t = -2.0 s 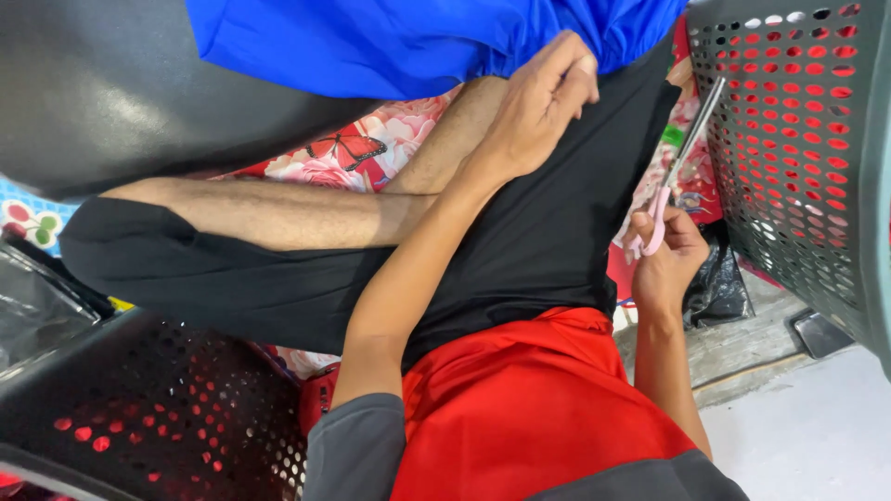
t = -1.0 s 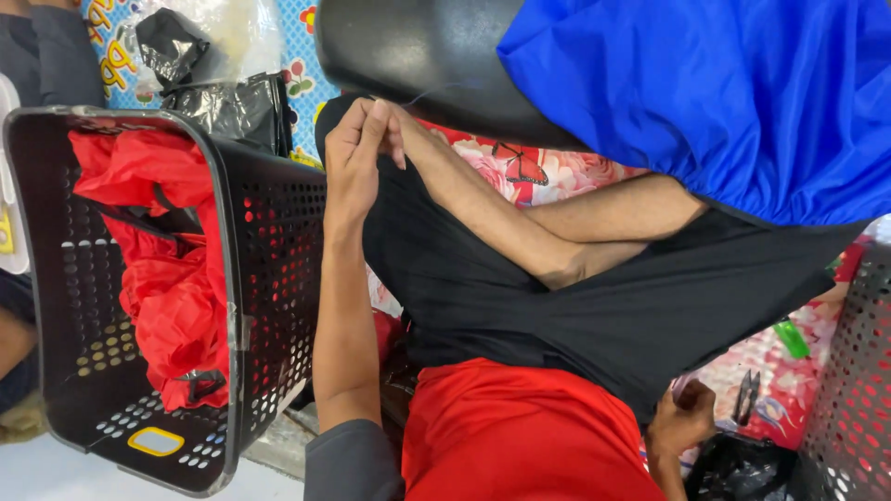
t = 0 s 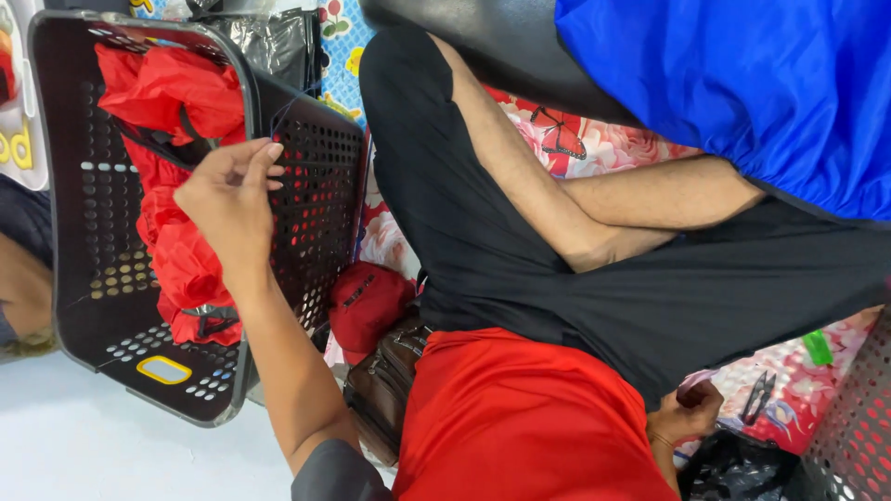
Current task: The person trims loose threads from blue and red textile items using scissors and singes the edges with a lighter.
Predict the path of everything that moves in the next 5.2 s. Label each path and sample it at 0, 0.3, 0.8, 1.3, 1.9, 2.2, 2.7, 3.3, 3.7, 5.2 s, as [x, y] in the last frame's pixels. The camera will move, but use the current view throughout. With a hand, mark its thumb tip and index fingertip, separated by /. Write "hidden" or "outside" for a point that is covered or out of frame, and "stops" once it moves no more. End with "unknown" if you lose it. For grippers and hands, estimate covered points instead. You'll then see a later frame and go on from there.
pink-handled scissors: [695, 380] [697, 385] [703, 398] [691, 400] [719, 412] [791, 386] [801, 345] [799, 342] [815, 341] [835, 338]
blue fabric cover with black elastic trim: [752, 84] [752, 84] [752, 84] [752, 84] [752, 84] [849, 74] [853, 83] [856, 86] [854, 89] [851, 75]
left hand: [274, 151]/[271, 147] [370, 211]/[370, 215] [416, 245]/[407, 245] [392, 211]/[397, 177] outside outside outside outside outside outside
right hand: [687, 387]/[695, 383] [689, 388]/[699, 385] [702, 391]/[708, 394] [680, 390]/[695, 396] [694, 396]/[714, 408] [738, 398]/[738, 384] [764, 382]/[733, 352] [764, 378]/[736, 351] [785, 380]/[753, 352] [790, 377]/[769, 350]

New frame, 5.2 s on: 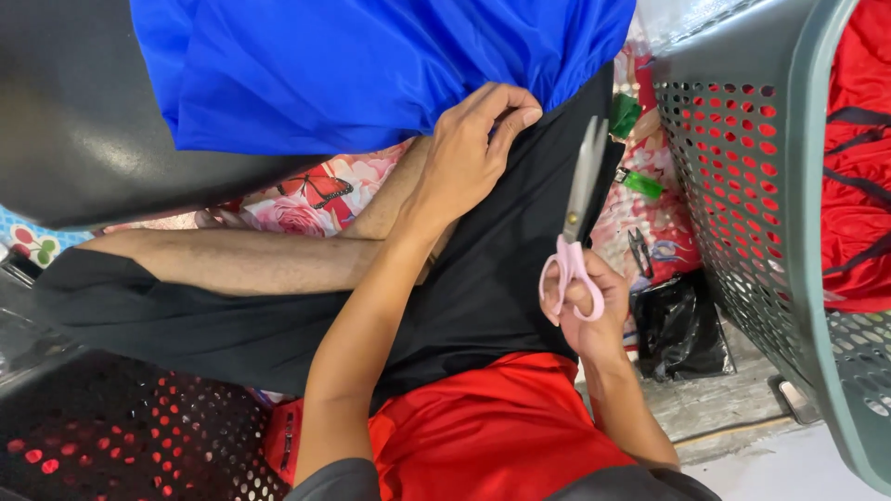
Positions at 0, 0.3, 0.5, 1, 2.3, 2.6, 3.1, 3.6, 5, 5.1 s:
pink-handled scissors: [572, 225] [537, 229] [534, 222] [535, 212] [558, 200] [551, 189] [546, 175] [545, 166] [626, 201] [624, 200]
blue fabric cover with black elastic trim: [379, 67] [378, 69] [375, 72] [371, 78] [361, 100] [353, 102] [347, 107] [346, 110] [375, 113] [375, 113]
left hand: [529, 116]/[530, 110] [522, 116]/[524, 113] [520, 114]/[523, 111] [519, 115]/[516, 112] [555, 87]/[544, 84] [552, 85]/[541, 85] [544, 81]/[539, 79] [539, 81]/[533, 82] [64, 320]/[82, 319] [54, 359]/[71, 351]
right hand: [571, 285]/[553, 267] [542, 282]/[529, 275] [538, 277]/[526, 271] [535, 263]/[527, 261] [577, 250]/[549, 236] [558, 245]/[541, 242] [548, 226]/[534, 226] [551, 217]/[534, 217] [615, 257]/[608, 244] [615, 256]/[607, 242]

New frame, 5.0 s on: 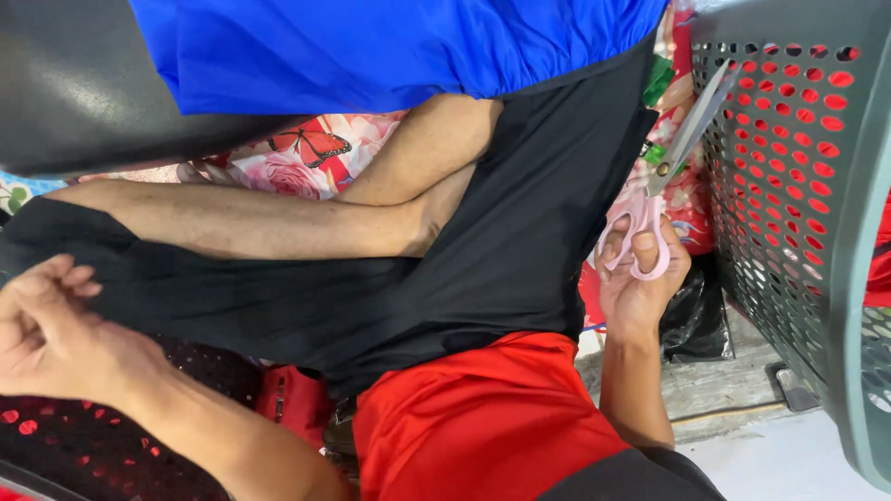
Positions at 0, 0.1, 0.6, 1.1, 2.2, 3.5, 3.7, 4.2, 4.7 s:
pink-handled scissors: [661, 174] [658, 173] [650, 173] [651, 171] [685, 181] [630, 219] [615, 250] stops
blue fabric cover with black elastic trim: [397, 47] [397, 47] [397, 47] [397, 47] [392, 19] [368, 5] [354, 12] [388, 9] [368, 25]
left hand: [33, 273]/[54, 273] [27, 313]/[47, 305] [189, 335]/[197, 337] [234, 372]/[212, 350] [592, 35]/[586, 31] [522, 75]/[521, 32] [494, 86]/[483, 39] [511, 114]/[498, 93] [300, 157]/[281, 148]
right hand: [643, 236]/[634, 220] [642, 234]/[634, 218] [646, 228]/[629, 216] [637, 229]/[628, 216] [638, 234]/[633, 231] [616, 248]/[636, 235] [613, 244]/[623, 237] [542, 65]/[606, 36] [545, 29]/[560, 9]

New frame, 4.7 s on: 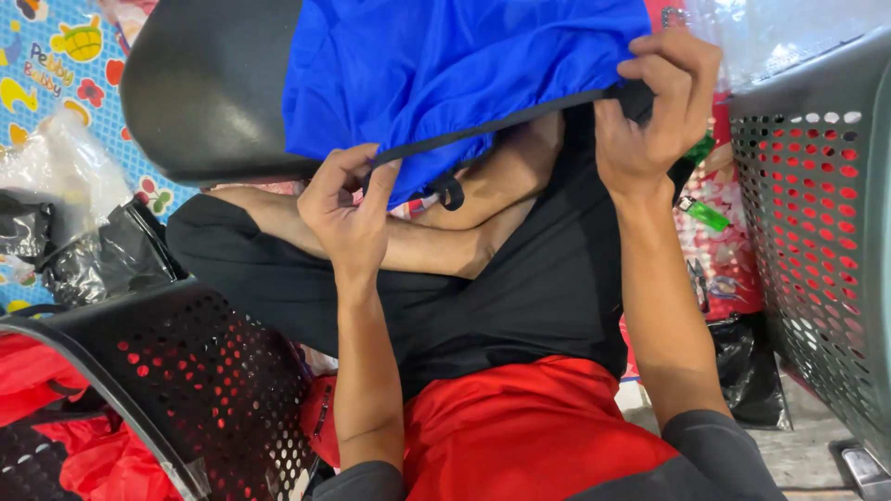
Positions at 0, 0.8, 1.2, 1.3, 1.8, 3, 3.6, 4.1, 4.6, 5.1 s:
blue fabric cover with black elastic trim: [459, 72] [467, 110] [457, 108] [462, 108] [467, 128] [456, 139] [491, 154] [496, 136] [478, 150] [459, 150]
left hand: [395, 165]/[382, 156] [328, 178]/[312, 170] [375, 187]/[371, 170] [388, 192]/[379, 180] [315, 166]/[329, 167] [216, 231]/[215, 247] [310, 220]/[316, 217] [497, 173]/[485, 152] [348, 168]/[343, 182] [273, 179]/[274, 200]
right hand: [607, 85]/[623, 70] [657, 136]/[670, 118] [633, 143]/[644, 125] [662, 127]/[665, 120] [678, 109]/[667, 121] [702, 101]/[733, 119] [654, 101]/[697, 100] [586, 155]/[625, 143] [577, 147]/[597, 171] [598, 127]/[608, 152]

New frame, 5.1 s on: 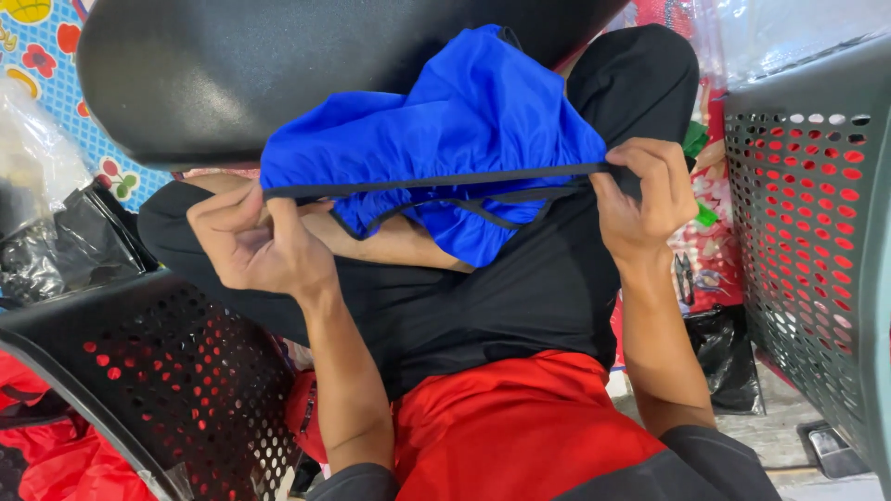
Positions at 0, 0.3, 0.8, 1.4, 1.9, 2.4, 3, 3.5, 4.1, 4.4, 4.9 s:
blue fabric cover with black elastic trim: [452, 143] [458, 151] [551, 165] [547, 178] [551, 156] [568, 126] [581, 131] [585, 136] [590, 131] stops
left hand: [262, 170]/[263, 193] [232, 232]/[222, 273] [347, 231]/[350, 221] [326, 185]/[331, 207] [340, 189]/[341, 180] [574, 178]/[580, 168] [575, 180]/[570, 207] [603, 196]/[592, 221] [625, 215]/[632, 190] [622, 208]/[629, 201] [623, 202]/[630, 205]
right hand: [601, 127]/[610, 152] [656, 126]/[692, 120] [624, 177]/[633, 161] [643, 133]/[643, 156] [642, 195]/[627, 145] [619, 160]/[620, 155] [670, 170]/[648, 199] [639, 212]/[629, 214] [635, 208]/[625, 211] [635, 204]/[623, 206] [630, 201]/[627, 197]

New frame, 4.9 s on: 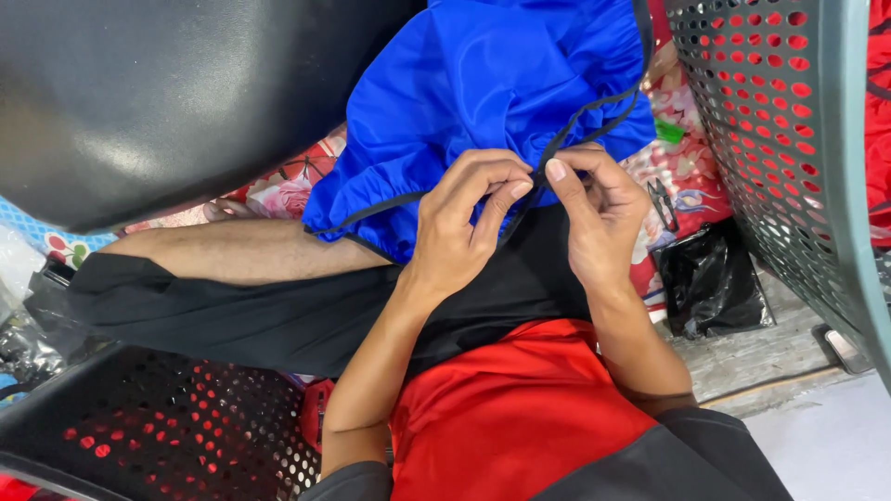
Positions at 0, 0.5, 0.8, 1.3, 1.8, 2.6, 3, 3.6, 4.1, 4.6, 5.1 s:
blue fabric cover with black elastic trim: [480, 109] [529, 103] [508, 105] [496, 112] [486, 121] [479, 123] [481, 122] [471, 128] [485, 148] [479, 154] [468, 147]
small black thread snips: [663, 205] [671, 202] [663, 212] [575, 258] [553, 230] [550, 221] [549, 219] [541, 244] [632, 225] [594, 222] [606, 225]
left hand: [524, 177]/[532, 178] [549, 175]/[554, 170] [548, 176]/[558, 173] [537, 179]/[549, 177] [532, 178]/[540, 177] [529, 181]/[539, 181] [529, 182]/[538, 181] [498, 186]/[505, 183] [51, 381]/[75, 364] [131, 357]/[107, 353] [506, 258]/[488, 231]
right hand: [551, 168]/[548, 164] [659, 212]/[677, 198] [653, 223]/[667, 210] [566, 274]/[576, 238] [563, 236]/[539, 211] [560, 215]/[538, 201] [560, 216]/[539, 202] [553, 244]/[534, 223] [592, 222]/[597, 205] [554, 216]/[562, 208] [563, 219]/[573, 210]

